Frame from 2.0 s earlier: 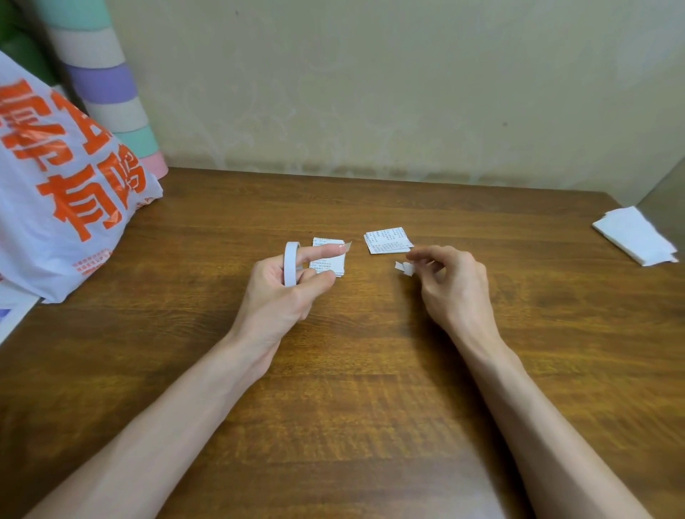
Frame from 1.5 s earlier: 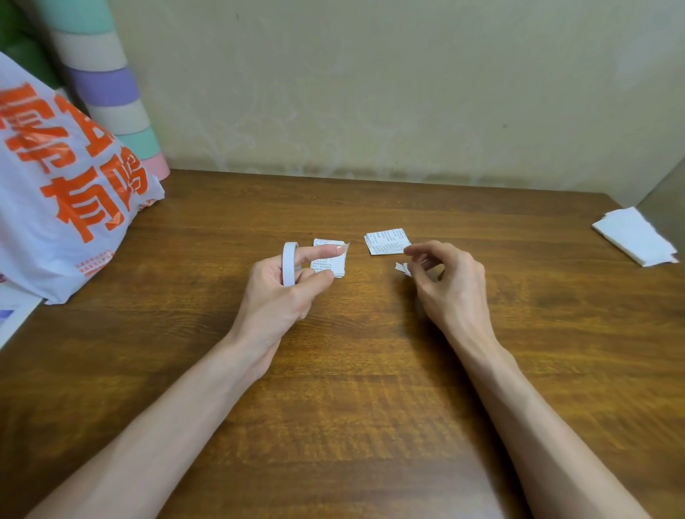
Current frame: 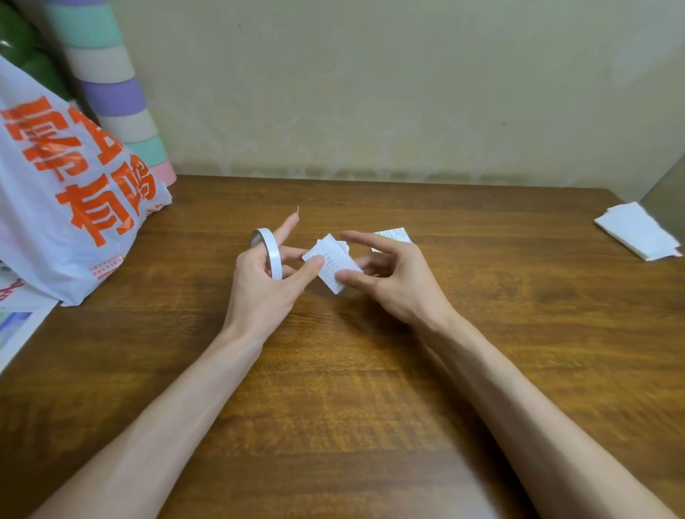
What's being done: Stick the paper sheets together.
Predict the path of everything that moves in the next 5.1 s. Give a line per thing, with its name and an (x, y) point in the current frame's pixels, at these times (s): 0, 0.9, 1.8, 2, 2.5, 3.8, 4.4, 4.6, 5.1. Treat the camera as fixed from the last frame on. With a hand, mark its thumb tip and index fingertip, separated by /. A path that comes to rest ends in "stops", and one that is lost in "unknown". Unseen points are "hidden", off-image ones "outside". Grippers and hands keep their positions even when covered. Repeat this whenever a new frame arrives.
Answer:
white tape roll: (267, 254) (286, 254) (296, 258) (298, 259) (290, 260) (286, 269) (296, 274) stops
printed paper slip: (333, 263) (347, 303) stops
small translucent tape piece: (298, 211) (338, 252) (348, 259) (354, 254) (359, 249) (348, 297) stops
left hand: (322, 256)/(308, 231) (314, 246)/(334, 258) (327, 251)/(348, 261) (332, 253)/(352, 250) (328, 265)/(324, 273) (348, 309)/(338, 286) (349, 311)/(348, 298) (350, 310)/(350, 296) (350, 309)/(343, 303)
right hand: (341, 275)/(341, 245) (364, 279)/(355, 254) (361, 260)/(357, 264) (364, 256)/(361, 260) (370, 252)/(367, 254) (359, 283)/(351, 305) (362, 283)/(354, 306) stops

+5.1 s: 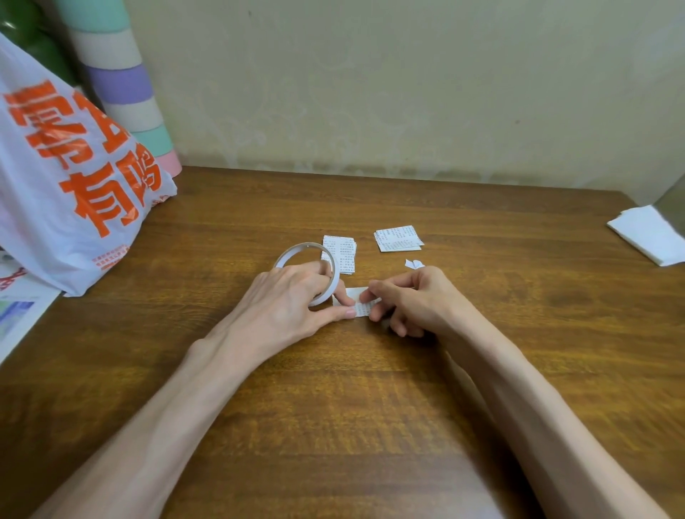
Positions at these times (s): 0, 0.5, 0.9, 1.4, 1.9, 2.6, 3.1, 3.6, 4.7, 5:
white tape roll: (307, 274) (308, 275) (307, 274) (298, 271) (290, 269) (293, 270) (291, 270) (280, 259) (288, 253) (296, 258)
printed paper slip: (359, 302) (359, 302) (359, 302) (359, 302) (359, 302) (359, 302) (359, 302) (352, 290) (352, 318) (352, 318)
printed paper slip: (339, 254) (339, 254) (339, 254) (339, 254) (339, 254) (339, 254) (339, 254) (344, 240) (351, 283) (354, 285)
left hand: (358, 308)/(350, 301) (356, 308)/(349, 303) (356, 306)/(352, 300) (355, 306)/(347, 290) (353, 306)/(340, 286) (347, 306)/(338, 286) (346, 312)/(338, 282) (339, 288)/(320, 276) (335, 265)/(331, 260) (333, 273)/(332, 268)
right hand: (371, 283)/(364, 303) (395, 277)/(387, 292) (358, 289)/(364, 295) (353, 291)/(364, 285) (365, 275)/(368, 278) (366, 265)/(365, 265) (340, 259)/(345, 248) (349, 249)/(349, 239) (362, 271)/(359, 276) (364, 271)/(370, 281)

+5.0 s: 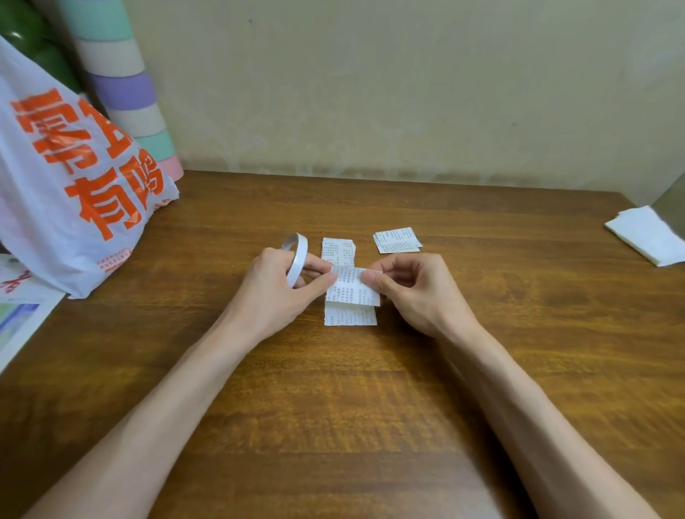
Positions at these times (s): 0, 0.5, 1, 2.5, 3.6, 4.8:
white tape roll: (295, 260) (278, 257) (286, 264) (286, 270) (298, 262) (298, 259)
printed paper slip: (353, 286) (353, 304) (350, 307) (349, 308) (350, 274) (345, 268)
left hand: (332, 274)/(331, 269) (321, 271)/(320, 258) (330, 290)/(326, 275) (338, 300)/(331, 289) (339, 268)/(336, 274) (337, 260)/(342, 263)
right hand: (363, 273)/(368, 282) (360, 290)/(364, 284) (356, 293)/(360, 285) (350, 300)/(353, 286) (354, 269)/(354, 274) (353, 268)/(354, 277)

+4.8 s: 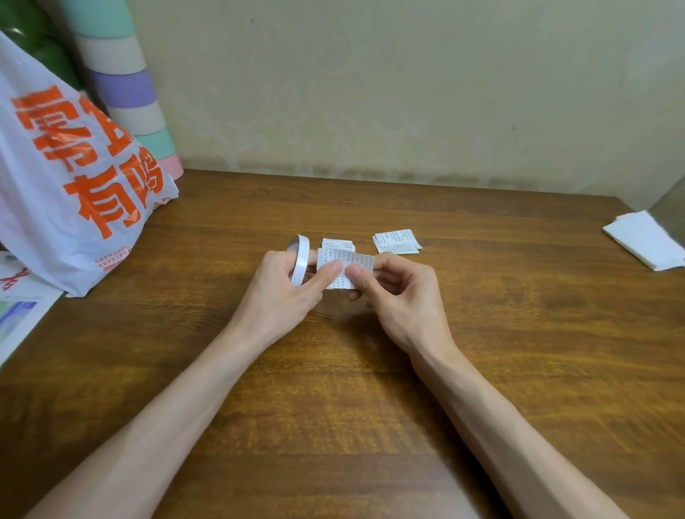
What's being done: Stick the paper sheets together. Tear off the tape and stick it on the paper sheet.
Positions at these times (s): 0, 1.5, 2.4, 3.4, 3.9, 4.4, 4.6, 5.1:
white tape roll: (299, 260) (293, 259) (324, 243) (328, 245) (320, 258) (317, 265) (317, 262) (311, 252)
printed paper slip: (346, 270) (346, 261) (395, 241) stops
left hand: (337, 261)/(342, 264) (331, 257)/(330, 259) (341, 251)/(365, 256) (342, 264)/(345, 287) (336, 264)/(340, 285) (331, 271)/(317, 296) (333, 271)/(314, 298) (329, 264)/(319, 292)
right hand: (353, 269)/(354, 279) (356, 268)/(359, 278) (407, 241)/(419, 233) (357, 259)/(367, 237) (353, 264)/(352, 258) (340, 276)/(346, 273) (343, 279)/(346, 278) (339, 273)/(345, 245)

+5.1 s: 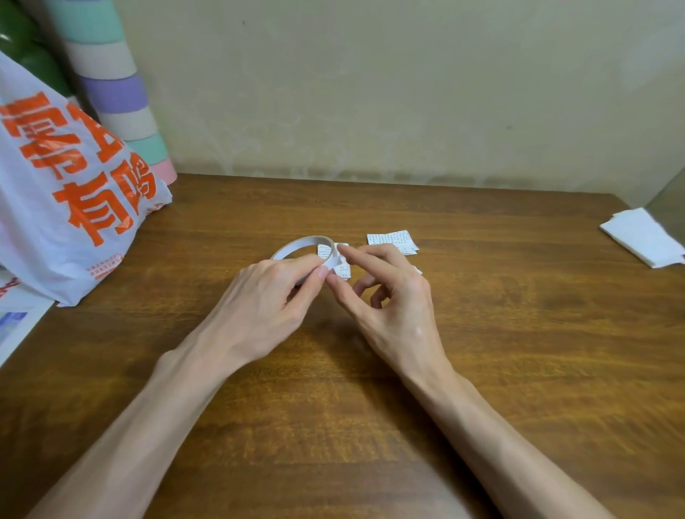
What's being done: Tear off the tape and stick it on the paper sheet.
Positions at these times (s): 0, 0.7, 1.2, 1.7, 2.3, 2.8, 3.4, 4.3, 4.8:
white tape roll: (305, 257) (316, 267) (316, 269) (322, 259) (302, 274) (261, 259) (256, 260) (281, 267) (281, 267)
small white-backed tape piece: hidden hidden (336, 276) (342, 261) (357, 253) (348, 268) (336, 257) (355, 260) (356, 260)
left hand: (324, 269)/(314, 297) (328, 278)/(318, 302) (330, 276)/(318, 301) (318, 251)/(322, 288) (350, 277)/(354, 308) (345, 267)/(342, 264) (328, 253)/(324, 262) (335, 272)/(352, 260) (334, 272)/(353, 260)
right hand: (335, 278)/(340, 248) (336, 284)/(343, 269) (342, 281)/(347, 284) (349, 264)/(352, 269) (367, 256)/(361, 260) (351, 271)/(347, 275) (340, 281)/(345, 239) (358, 269)/(362, 268) (364, 273)/(359, 270)

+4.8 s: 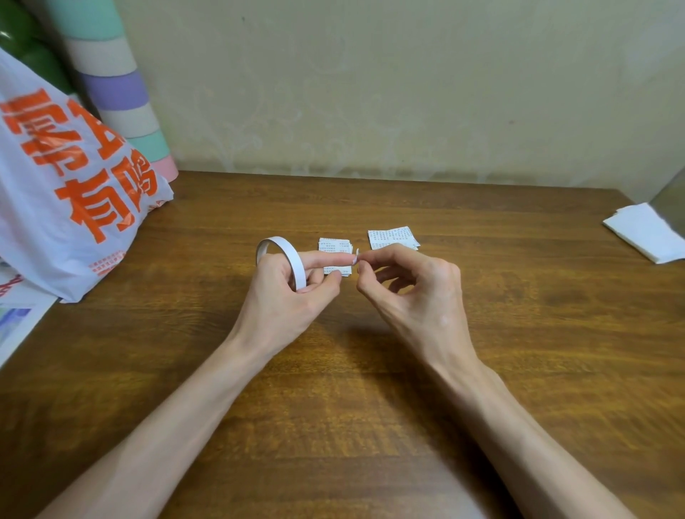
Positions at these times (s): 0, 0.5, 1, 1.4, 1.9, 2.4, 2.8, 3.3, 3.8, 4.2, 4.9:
left hand: (335, 268)/(354, 255) (337, 270)/(358, 257) (340, 270)/(358, 257) (340, 262)/(342, 269) (344, 267)/(345, 263) (340, 271)/(355, 259) (344, 274)/(363, 257) stops

